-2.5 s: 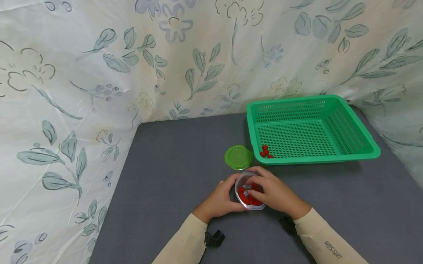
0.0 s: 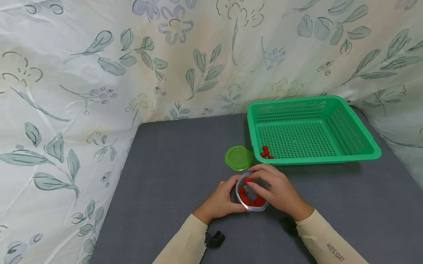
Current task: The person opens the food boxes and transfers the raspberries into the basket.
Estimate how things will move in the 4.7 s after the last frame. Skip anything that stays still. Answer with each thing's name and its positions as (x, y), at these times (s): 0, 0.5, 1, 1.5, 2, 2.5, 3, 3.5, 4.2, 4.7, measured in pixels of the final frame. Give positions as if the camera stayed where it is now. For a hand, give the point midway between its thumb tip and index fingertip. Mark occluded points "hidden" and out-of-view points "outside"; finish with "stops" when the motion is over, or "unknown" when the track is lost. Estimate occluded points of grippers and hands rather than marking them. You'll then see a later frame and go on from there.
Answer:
red raspberry: (249, 180) (258, 169) (272, 158) (276, 155) hidden hidden hidden hidden hidden hidden
right hand: (250, 184) (261, 172) (274, 161) (279, 156) (280, 156) (273, 160) (261, 172) (250, 185) (247, 192) (247, 194)

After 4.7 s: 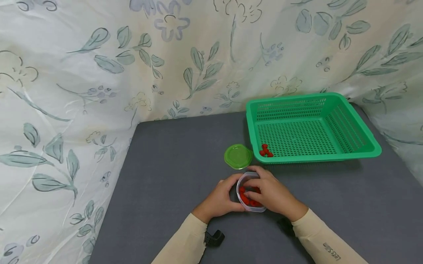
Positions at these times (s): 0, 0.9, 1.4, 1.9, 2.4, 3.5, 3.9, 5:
red raspberry: (242, 190) (246, 189) (245, 186) (244, 183) (250, 174) (271, 152) (285, 151) (285, 151)
right hand: (246, 193) (249, 193) (248, 191) (247, 188) (253, 179) (277, 157) (278, 155) (270, 160)

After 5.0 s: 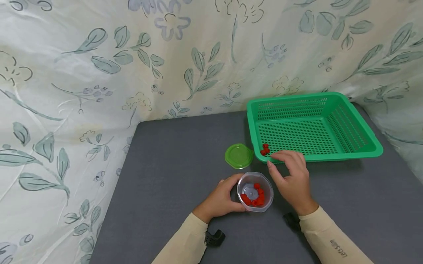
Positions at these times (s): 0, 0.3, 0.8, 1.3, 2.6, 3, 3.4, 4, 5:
red raspberry: (244, 197) (244, 197) (244, 197) (244, 197) (246, 193) (247, 192) (248, 191) (248, 185) (264, 164)
right hand: (272, 160) (262, 169) (250, 182) (247, 193) (248, 198) (249, 195) (250, 195) (249, 188) (264, 166)

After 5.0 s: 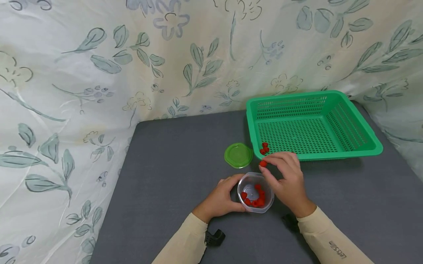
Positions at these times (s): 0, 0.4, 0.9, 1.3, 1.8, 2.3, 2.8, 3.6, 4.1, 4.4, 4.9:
red raspberry: (263, 164) (274, 156) (277, 154) (301, 140) stops
right hand: (263, 165) (275, 157) (278, 155) (278, 155) (276, 156) (267, 163) (253, 179) (247, 194) stops

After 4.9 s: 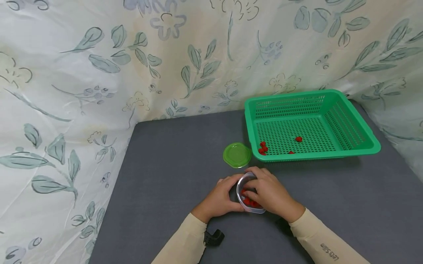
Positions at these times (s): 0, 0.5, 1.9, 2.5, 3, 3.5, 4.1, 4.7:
red raspberry: (245, 191) (246, 187) (243, 184) (245, 177) (250, 170) (258, 162) (266, 155) (273, 151)
right hand: (246, 193) (246, 189) (245, 187) (246, 181) (253, 172) (261, 164) (270, 159) (276, 153)

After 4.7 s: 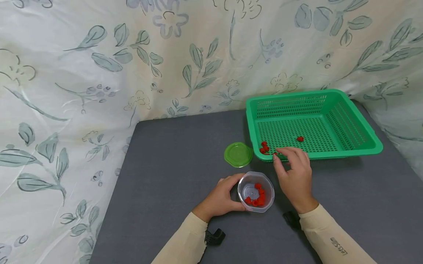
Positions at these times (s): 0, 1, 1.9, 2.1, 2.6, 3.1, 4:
right hand: (278, 153) (258, 170) (251, 189) (253, 191) (259, 189) (259, 189) (256, 186)

